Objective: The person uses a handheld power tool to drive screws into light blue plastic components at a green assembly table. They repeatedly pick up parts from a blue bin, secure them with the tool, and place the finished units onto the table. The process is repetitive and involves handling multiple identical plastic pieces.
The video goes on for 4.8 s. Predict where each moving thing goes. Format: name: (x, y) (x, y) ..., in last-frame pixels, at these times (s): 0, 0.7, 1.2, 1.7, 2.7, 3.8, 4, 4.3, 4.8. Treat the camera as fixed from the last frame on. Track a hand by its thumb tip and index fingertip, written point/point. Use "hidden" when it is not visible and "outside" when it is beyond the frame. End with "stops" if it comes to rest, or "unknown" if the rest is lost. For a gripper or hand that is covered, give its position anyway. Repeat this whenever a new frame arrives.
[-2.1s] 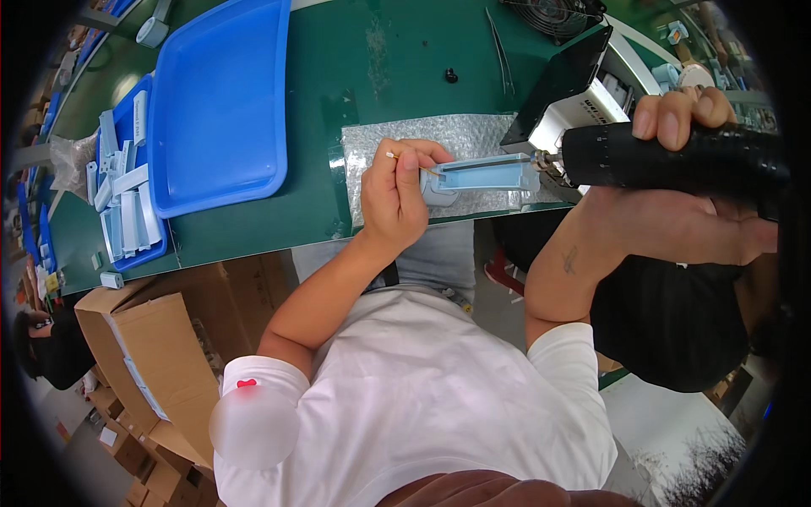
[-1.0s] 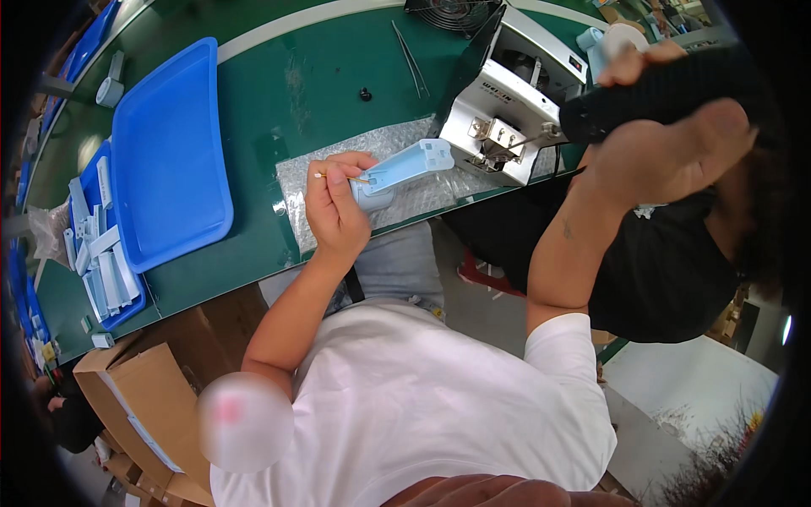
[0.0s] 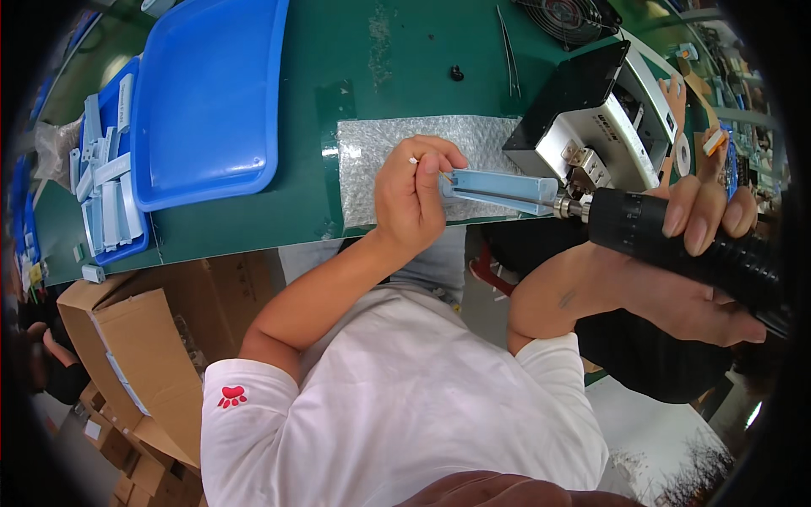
black electric screwdriver: (684, 238) (749, 230) (705, 262) (692, 211) (751, 268) (730, 203) (739, 218) (730, 257) (743, 194)
light blue plastic housing: (485, 190) (470, 159) (479, 167) (487, 180) (454, 118) outside outside outside hidden
light blue plastic housing: (157, 5) (157, 5) (157, 5) (157, 5) (157, 5) outside outside (451, 34) (499, 139)
left hand: (427, 155)/(441, 165) (415, 132)/(429, 145) (424, 142)/(433, 154) (432, 153)/(438, 159) (402, 89)/(409, 105) outside outside (428, 70)/(415, 43) (458, 160)/(448, 140)

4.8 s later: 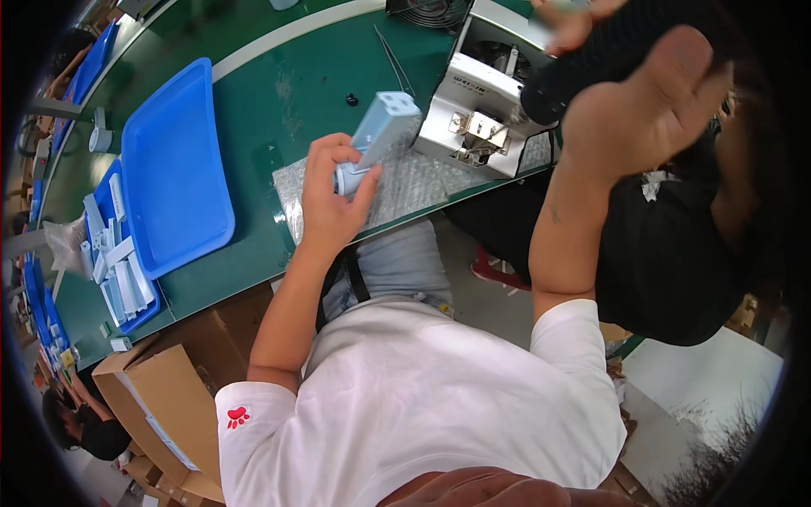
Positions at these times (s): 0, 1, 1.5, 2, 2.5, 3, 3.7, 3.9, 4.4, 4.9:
black electric screwdriver: (608, 53) (562, 94) (557, 97) (528, 55) (610, 51) (600, 105) (573, 103) (567, 126) (676, 101) (636, 100)
light blue plastic housing: (373, 143) (403, 170) (407, 172) (393, 163) (397, 155) (405, 158) (408, 160) (408, 169) (377, 152) (389, 155)
left hand: (375, 172)/(357, 159) (361, 177)/(366, 167) (359, 177)/(374, 163) (357, 180)/(365, 161) (360, 166)/(374, 153) (366, 164)/(381, 155) (361, 165)/(382, 155) (362, 167)/(384, 157) (342, 162)/(367, 149) (354, 164)/(375, 152)
right hand: (729, 66)/outside (737, 164)/(619, 13) (733, 170)/(614, 24) (714, 144)/outside (716, 46)/outside unknown

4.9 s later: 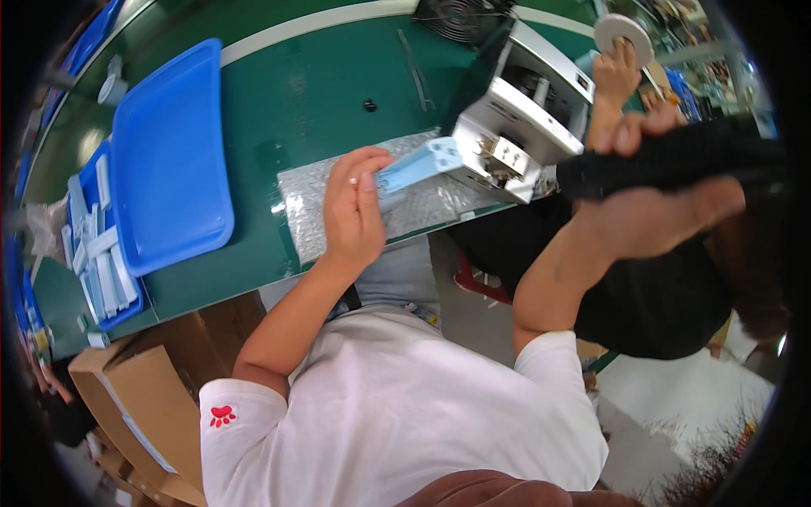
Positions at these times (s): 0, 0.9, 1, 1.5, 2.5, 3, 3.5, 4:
black electric screwdriver: (665, 158) (603, 141) (592, 143) (662, 161) (669, 28) (666, 68) stops
light blue plastic housing: (411, 170) (428, 180) (430, 182) (423, 183) (432, 178) (450, 153) (394, 117) outside
left hand: (369, 174)/(390, 162) (376, 177)/(398, 167) (376, 178)/(398, 167) (378, 178)/(396, 169) (334, 165)/(341, 145) (390, 176)/(400, 162) (389, 185)/(364, 135) outside
right hand: (749, 234)/(672, 120) (750, 242)/(638, 81) (753, 240)/(645, 74) (676, 248)/(607, 90) (573, 29)/(618, 17) (399, 235)/(454, 153) (391, 185)/(407, 116) (373, 198)/(361, 179)

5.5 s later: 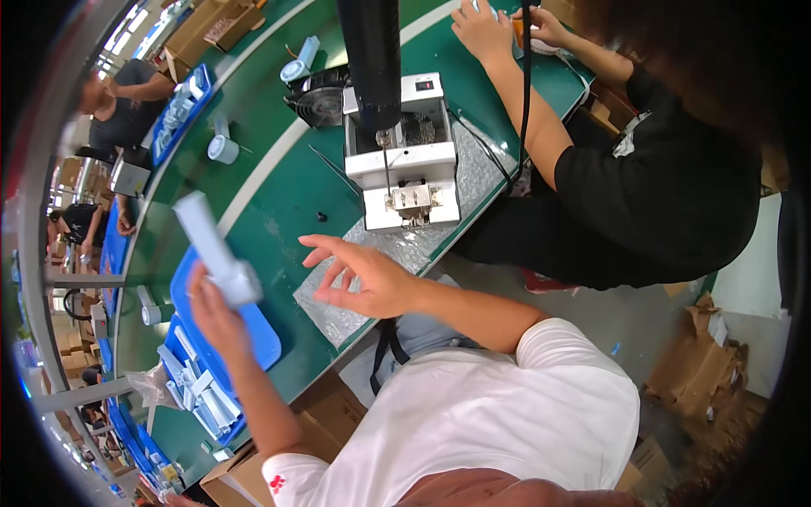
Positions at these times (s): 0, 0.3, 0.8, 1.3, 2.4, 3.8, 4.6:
black electric screwdriver: (371, 53) (371, 53) (371, 53) (382, 67) (393, 165) (362, 180) (390, 179)
light blue plastic housing: (218, 253) (297, 264) (309, 260) (347, 262) (398, 249) (383, 245) (393, 250)
left hand: (203, 281)/(201, 261) (293, 294)/(296, 276) (290, 285)/(302, 279) (329, 281)/(326, 280) (353, 275)/(365, 259) (345, 278)/(355, 262) (351, 279)/(362, 262)
right hand: (323, 301)/(306, 246) (335, 309)/(314, 259) (437, 193)/(447, 152) outside (544, 38)/(385, 59) (574, 57)/(335, 81) (620, 86)/(379, 53)

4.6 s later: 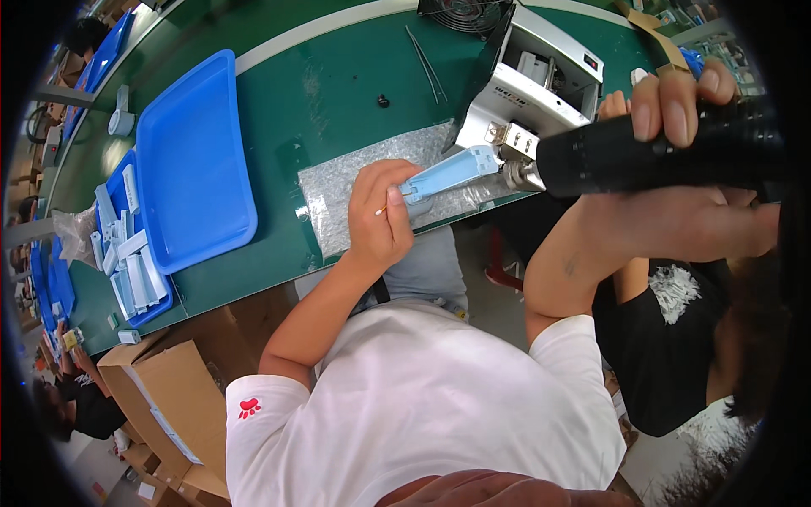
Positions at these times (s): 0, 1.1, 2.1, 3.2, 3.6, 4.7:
black electric screwdriver: (653, 150) (612, 162) (670, 115) (628, 122) (613, 131) (741, 88)
light blue plastic housing: (441, 177) (446, 190) (452, 181) (454, 189) (457, 197) (463, 190)

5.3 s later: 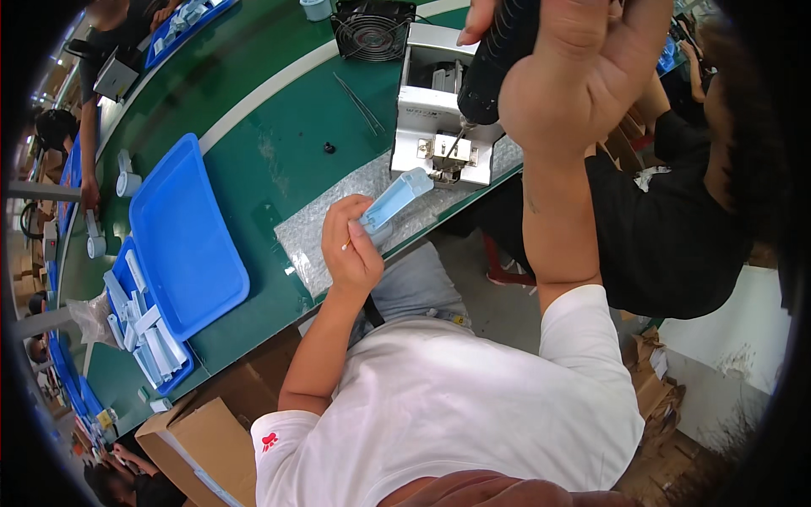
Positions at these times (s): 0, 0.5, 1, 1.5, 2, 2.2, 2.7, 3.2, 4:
black electric screwdriver: (507, 44) (570, 124) (512, 83) (518, 104) (605, 59) (603, 33) (561, 2) (574, 7) (506, 49)
light blue plastic housing: (390, 205) (395, 206) (397, 205) (396, 214) (392, 196) (306, 192) (227, 54) stops
light blue plastic housing: (127, 177) (127, 177) (127, 177) (127, 177) (127, 177) (127, 177) (127, 177) (124, 148) (314, 182)
left hand: (357, 220)/(368, 206) (361, 220)/(372, 207) (357, 220)/(371, 206) (353, 223)/(368, 210) (347, 211)/(360, 203) (278, 198)/(294, 192) (237, 52)/(229, 56) (153, 154)/(135, 157) (298, 196)/(304, 188)

